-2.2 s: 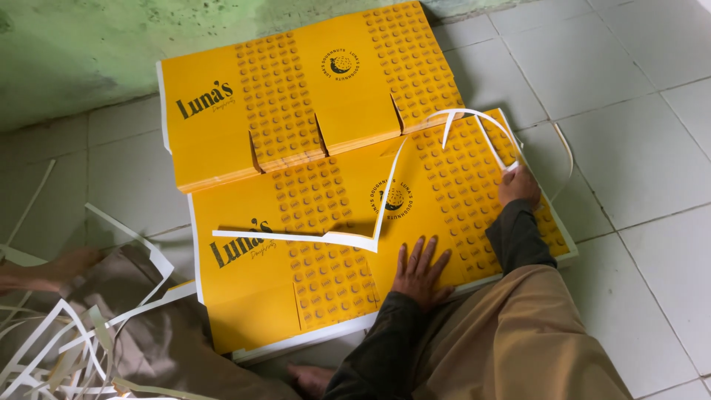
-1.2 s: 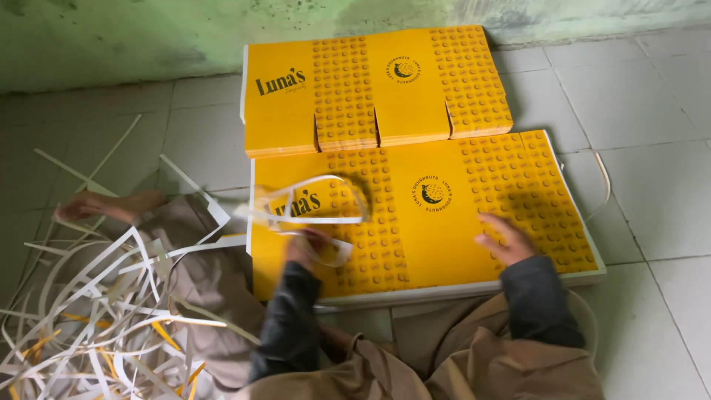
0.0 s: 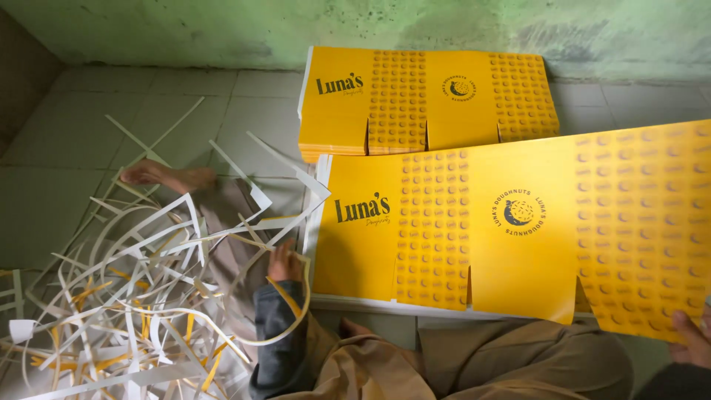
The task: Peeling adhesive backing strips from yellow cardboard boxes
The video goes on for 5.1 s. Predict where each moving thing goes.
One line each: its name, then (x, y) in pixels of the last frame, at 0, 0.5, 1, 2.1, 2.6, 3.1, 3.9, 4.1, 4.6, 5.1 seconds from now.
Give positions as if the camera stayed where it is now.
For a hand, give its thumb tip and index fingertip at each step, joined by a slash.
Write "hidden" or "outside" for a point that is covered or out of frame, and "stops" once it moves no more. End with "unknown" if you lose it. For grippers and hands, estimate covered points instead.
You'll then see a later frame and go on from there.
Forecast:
yellow printed cardboard box blank: (517, 222) (494, 175) (427, 117) (429, 93) (425, 107) stops
long white paper edge strip: (261, 233) (254, 250) (297, 206) (294, 168) (162, 163) hidden hidden hidden hidden hidden
left hand: (290, 254)/(292, 237) (291, 269)/(280, 258) (308, 186)/(304, 185) (307, 135)/(302, 134) (164, 210)/(163, 205) (296, 251)/(283, 224) (10, 387)/outside (243, 286)/(218, 269) (310, 274)/(298, 254) (306, 267)/(304, 263)
right hand: (672, 309)/(673, 296) (642, 257)/(650, 233) (552, 173)/(557, 170) (544, 134)/(556, 130) (511, 178)/(527, 161) (453, 284)/(452, 261) (423, 318)/(425, 276) (411, 318)/(410, 283) (411, 320)/(410, 283) (400, 320)/(394, 285)

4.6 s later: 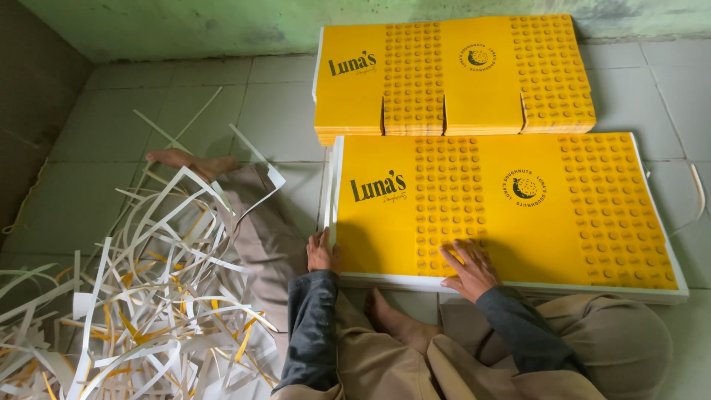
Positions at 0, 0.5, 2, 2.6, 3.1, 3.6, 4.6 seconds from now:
yellow printed cardboard box blank: (492, 207) (489, 206) (508, 218) (504, 215) (466, 204) (462, 202) (443, 207)
long white paper edge strip: (336, 261) (330, 254) (316, 266) (342, 261) (322, 280) (320, 246) (437, 217)
left hand: (339, 245)/(328, 226) (337, 235)/(335, 232) (288, 242)/(300, 242) (347, 284)/(339, 271) (322, 309)/(346, 285) (400, 259)/(410, 266) (404, 217)/(412, 210)
right hand: (440, 284)/(439, 249) (430, 281)/(424, 248) (365, 235)/(364, 208) (431, 256)/(438, 225) (414, 238)/(410, 224) (450, 280)/(454, 243) (546, 271)/(548, 239)

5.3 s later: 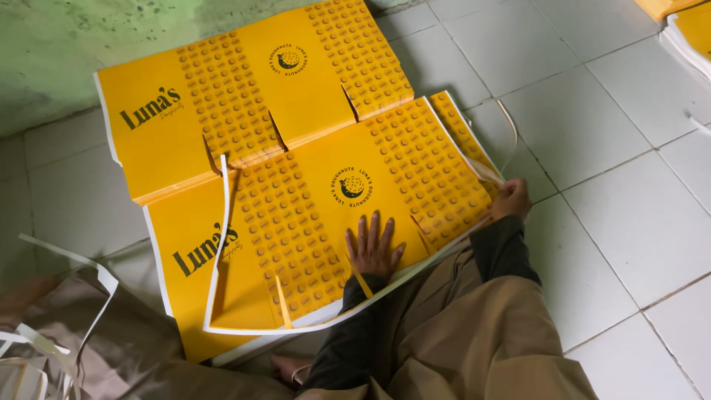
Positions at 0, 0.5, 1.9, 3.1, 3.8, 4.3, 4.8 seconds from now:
yellow printed cardboard box blank: (322, 220) (327, 226) (328, 226) (360, 211) (358, 202) (370, 183) (305, 97)
long white paper edge strip: (283, 329) (287, 331) (307, 313) (85, 348) (87, 355) (90, 379) (90, 379)
left hand: (405, 245)/(393, 219) (405, 242)/(389, 220) (409, 241)/(394, 214) outside outside (200, 306)/(177, 302) (164, 239)/(146, 234)
right hand: (506, 183)/(507, 187) (457, 176)/(471, 163) (488, 231)/(489, 227) (493, 235)/(514, 215) (499, 223)/(507, 205) (528, 209)/(534, 192) (443, 107)/(442, 102)

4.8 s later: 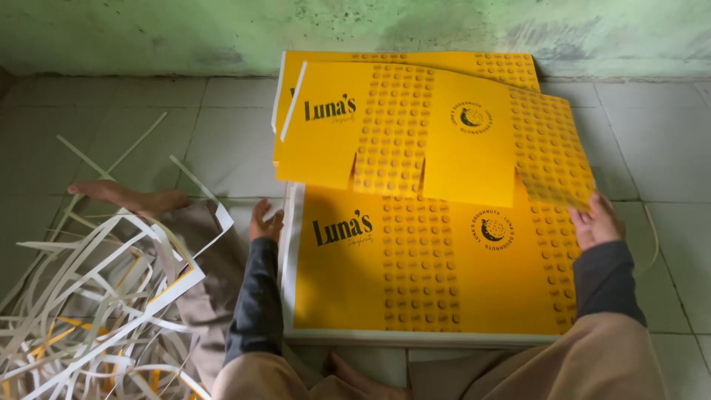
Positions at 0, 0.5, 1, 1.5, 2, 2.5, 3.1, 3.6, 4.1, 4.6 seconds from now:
yellow printed cardboard box blank: (431, 133) (420, 106) (414, 104) (407, 127) stops
yellow printed cardboard box blank: (458, 262) (458, 262) (458, 262) (458, 262) (465, 253) (463, 254) (500, 269) (487, 259) stops
short white paper edge strip: hidden hidden hidden (306, 220) (300, 245) (293, 251) (335, 259) (321, 260) (320, 274) (185, 295)
long white paper edge strip with tabs: hidden hidden hidden hidden (467, 360) (452, 378) (488, 392) (461, 374) stops
left hand: (281, 211)/(266, 201) (289, 156)/(271, 149) (297, 156)/(279, 144) (323, 248)/(298, 227) (310, 293)/(296, 273) (297, 294)/(288, 286) (337, 296)/(329, 299) (319, 300)/(315, 299) (323, 306)/(313, 301) (186, 315)/(196, 305)
right hand: (593, 196)/(590, 190) (544, 146)/(569, 146) (524, 148)/(550, 142) (497, 216)/(504, 196) (371, 364)/(364, 327) (393, 347)/(379, 338) (364, 310)/(360, 282) (325, 291)/(322, 263) (322, 247)/(325, 222) (315, 227)/(321, 200)

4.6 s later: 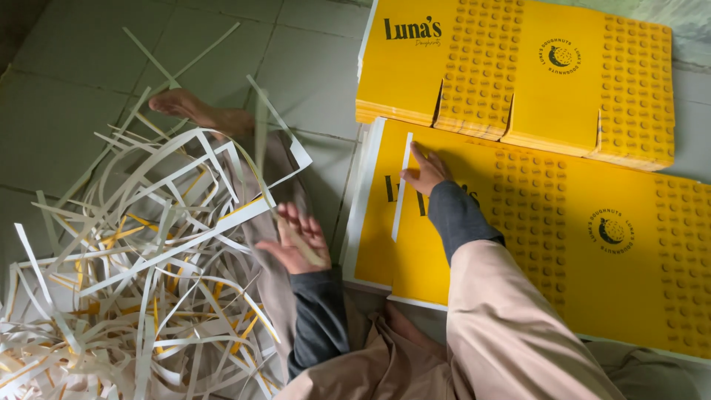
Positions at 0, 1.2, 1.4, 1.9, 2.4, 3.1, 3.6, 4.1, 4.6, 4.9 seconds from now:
yellow printed cardboard box blank: (567, 239) (556, 234) (517, 223) (517, 220) (518, 223) (502, 221) (497, 223) (500, 225) (470, 216) (479, 220)
short white paper edge strip: (278, 206) (305, 177) stops
long white paper edge strip with tabs: (583, 339) (483, 348) (470, 365) (534, 335) (521, 329) (586, 241) (571, 243) (553, 247) (562, 269) (554, 245)
left hand: (280, 224)/(291, 217) (411, 348)/(411, 340) (402, 352)/(408, 333) (426, 306)/(426, 299) (421, 326)/(406, 321) (489, 225)/(489, 214) (539, 307)/(532, 301) (564, 319)/(561, 317) (594, 282)/(586, 284) (605, 287)/(605, 269)
right hand: (404, 167)/(414, 139) (456, 254)/(471, 223) (428, 251)/(435, 220) (478, 318)/(478, 294) (514, 310)/(514, 294) (574, 304)/(570, 304) (562, 317)/(562, 291) (560, 318)/(574, 312) (637, 305)/(645, 316) (651, 317)/(677, 307)

